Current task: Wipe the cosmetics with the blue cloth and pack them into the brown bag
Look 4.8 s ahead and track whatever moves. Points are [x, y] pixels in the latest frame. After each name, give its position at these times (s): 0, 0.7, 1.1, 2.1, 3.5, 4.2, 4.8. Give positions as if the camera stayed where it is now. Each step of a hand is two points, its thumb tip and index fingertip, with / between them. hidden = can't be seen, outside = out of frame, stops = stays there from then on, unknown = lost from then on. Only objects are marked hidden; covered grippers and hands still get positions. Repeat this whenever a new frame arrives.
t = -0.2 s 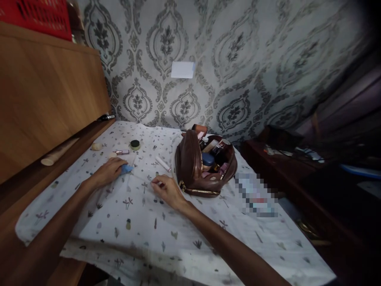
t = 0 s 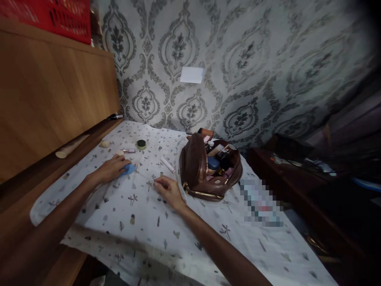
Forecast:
blue cloth: [129, 168] [157, 173] [163, 177] [161, 173] [154, 179] [163, 178] [156, 179]
gold cosmetic bottle: hidden [167, 169] [166, 181] [168, 177] [167, 175] [173, 174] [167, 177]
left hand: [125, 168]/[131, 165] [163, 161]/[163, 163] [168, 174]/[171, 165] [168, 176]/[167, 169] [165, 169]/[159, 174] [169, 186]/[170, 174] [166, 171]/[158, 176]
right hand: [154, 183]/[153, 184] [164, 177]/[164, 170] [161, 181]/[163, 175] [171, 172]/[167, 180] [165, 177]/[166, 176] [170, 172]/[170, 178] [165, 177]/[165, 176]

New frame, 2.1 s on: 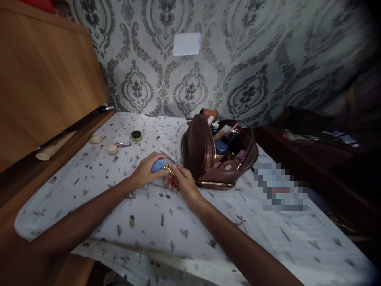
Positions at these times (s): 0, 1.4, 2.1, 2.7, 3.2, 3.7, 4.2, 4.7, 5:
blue cloth: [159, 165] [152, 173] [163, 170] [154, 173] [151, 173] [149, 173] [150, 173] [151, 172] [156, 171]
gold cosmetic bottle: [168, 169] [165, 167] [173, 165] [166, 170] [165, 172] [165, 173] [162, 175] [163, 174] [166, 172]
left hand: [168, 168]/[166, 160] [164, 161]/[158, 167] [170, 179]/[170, 165] [164, 162]/[156, 169] [159, 155]/[165, 156] [161, 158]/[157, 166] [160, 157]/[159, 164] [160, 157]/[162, 161] [166, 164]/[167, 164]
right hand: [170, 162]/[168, 173] [164, 170]/[165, 168] [170, 163]/[171, 170] [163, 170]/[165, 169] [166, 168]/[162, 171] [158, 178]/[163, 173] [162, 170]/[161, 177] [163, 171]/[160, 175] [166, 169]/[167, 172]

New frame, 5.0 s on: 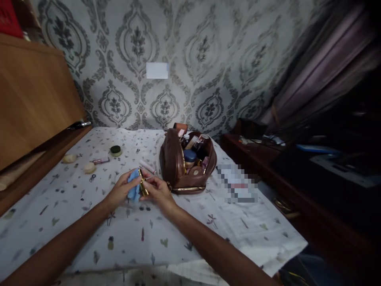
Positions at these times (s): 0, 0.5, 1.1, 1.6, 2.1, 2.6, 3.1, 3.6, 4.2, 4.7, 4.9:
blue cloth: [134, 185] [135, 192] [144, 186] hidden hidden hidden hidden hidden hidden [140, 179] [134, 180]
gold cosmetic bottle: [143, 184] [139, 195] [151, 186] [211, 149] [202, 159] stops
pink lip gloss tube with silver cap: [101, 161] [101, 161] [101, 161] [101, 161] [101, 161] [101, 161] [101, 161] [101, 161] [114, 162] [149, 179] [149, 178]
left hand: [143, 177]/[145, 177] [149, 178]/[148, 183] [160, 166]/[155, 173] [185, 175]/[197, 165] [178, 193]/[196, 184] [177, 194]/[196, 186] [177, 194]/[196, 182] [140, 167]/[145, 164] [109, 164]/[113, 156] [150, 173]/[148, 174] [146, 166]/[145, 168]
right hand: [143, 182]/[145, 184] [142, 185]/[141, 176] [154, 177]/[157, 169] [214, 141]/[219, 136] [204, 152]/[203, 148] [201, 155]/[199, 153] [204, 154]/[206, 162] [176, 178]/[180, 189] [137, 187]/[147, 198] [150, 175]/[147, 170] [147, 178]/[146, 174]

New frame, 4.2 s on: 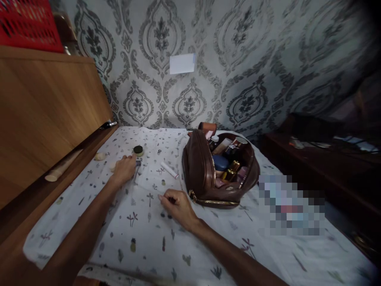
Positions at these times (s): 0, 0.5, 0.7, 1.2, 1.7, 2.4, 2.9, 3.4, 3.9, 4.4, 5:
blue cloth: hidden [162, 186] [156, 186] [162, 176] [163, 177] [164, 177] [161, 173] [166, 179] [165, 177] [164, 171] [165, 177]
pink lip gloss tube with silver cap: [137, 163] [171, 185] [171, 185] [171, 185] [171, 183] [174, 182] [173, 183] [175, 183] [176, 183] [173, 185] [171, 188]
left hand: [132, 165]/[136, 157] [172, 181]/[170, 181] [168, 173]/[167, 174] [162, 165]/[167, 163] [165, 169]/[163, 163] [170, 184]/[170, 175] [166, 177]/[165, 171] [167, 183]/[171, 179] [173, 183]/[171, 178] [166, 175]/[165, 169] [163, 179]/[170, 179]
right hand: [159, 195]/[169, 207] [172, 184]/[169, 176] [169, 187]/[168, 180] [170, 188]/[169, 180] [171, 188]/[170, 179] [175, 187]/[174, 178] [174, 188]/[172, 179] [176, 188]/[172, 180] [176, 187]/[171, 184] [174, 186]/[169, 182] [173, 192]/[172, 183]

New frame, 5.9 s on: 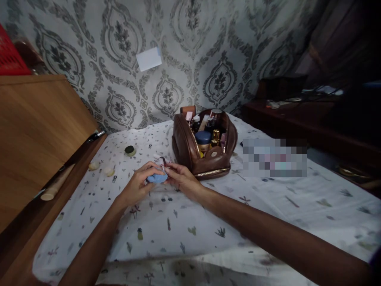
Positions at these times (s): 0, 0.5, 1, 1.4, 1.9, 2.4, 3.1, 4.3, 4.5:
blue cloth: [157, 178] [147, 166] [157, 172] [162, 179] [152, 168] [149, 167] [147, 167] [157, 179] [152, 173]
pink lip gloss tube with silver cap: [164, 167] [159, 173] [164, 169] [165, 165] [163, 174] [164, 173] [164, 175] [164, 168] [164, 172]
left hand: [158, 179]/[165, 177] [149, 166]/[152, 163] [154, 174]/[162, 168] [159, 182]/[171, 178] [152, 171]/[156, 165] [152, 169]/[154, 164] [150, 169]/[152, 164] [160, 182]/[164, 179] [154, 175]/[158, 171]

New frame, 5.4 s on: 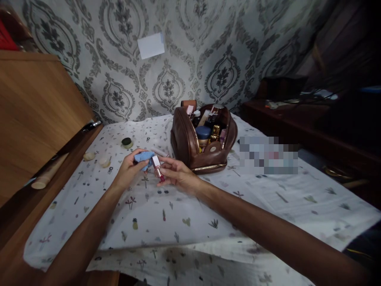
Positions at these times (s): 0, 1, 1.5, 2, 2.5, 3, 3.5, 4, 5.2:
blue cloth: [144, 157] [153, 172] [207, 176] [209, 180] [208, 181] stops
pink lip gloss tube with silver cap: [158, 168] [166, 164] [237, 121] [220, 129] [221, 138] [219, 137] [219, 135] [218, 134] hidden
left hand: [150, 159]/[150, 155] [161, 171]/[161, 171] [211, 177]/[203, 145] [208, 188]/[214, 160] [206, 188]/[214, 160] [205, 188]/[213, 160] [205, 189]/[212, 160] [203, 188]/[213, 160] [202, 189]/[212, 160]
right hand: [159, 171]/[154, 159] [162, 171]/[159, 153] [228, 131]/[241, 101] [221, 130]/[214, 114] [219, 138]/[216, 133] [221, 136]/[220, 134] [221, 136]/[219, 131] [218, 133]/[215, 129] [209, 135]/[208, 131]

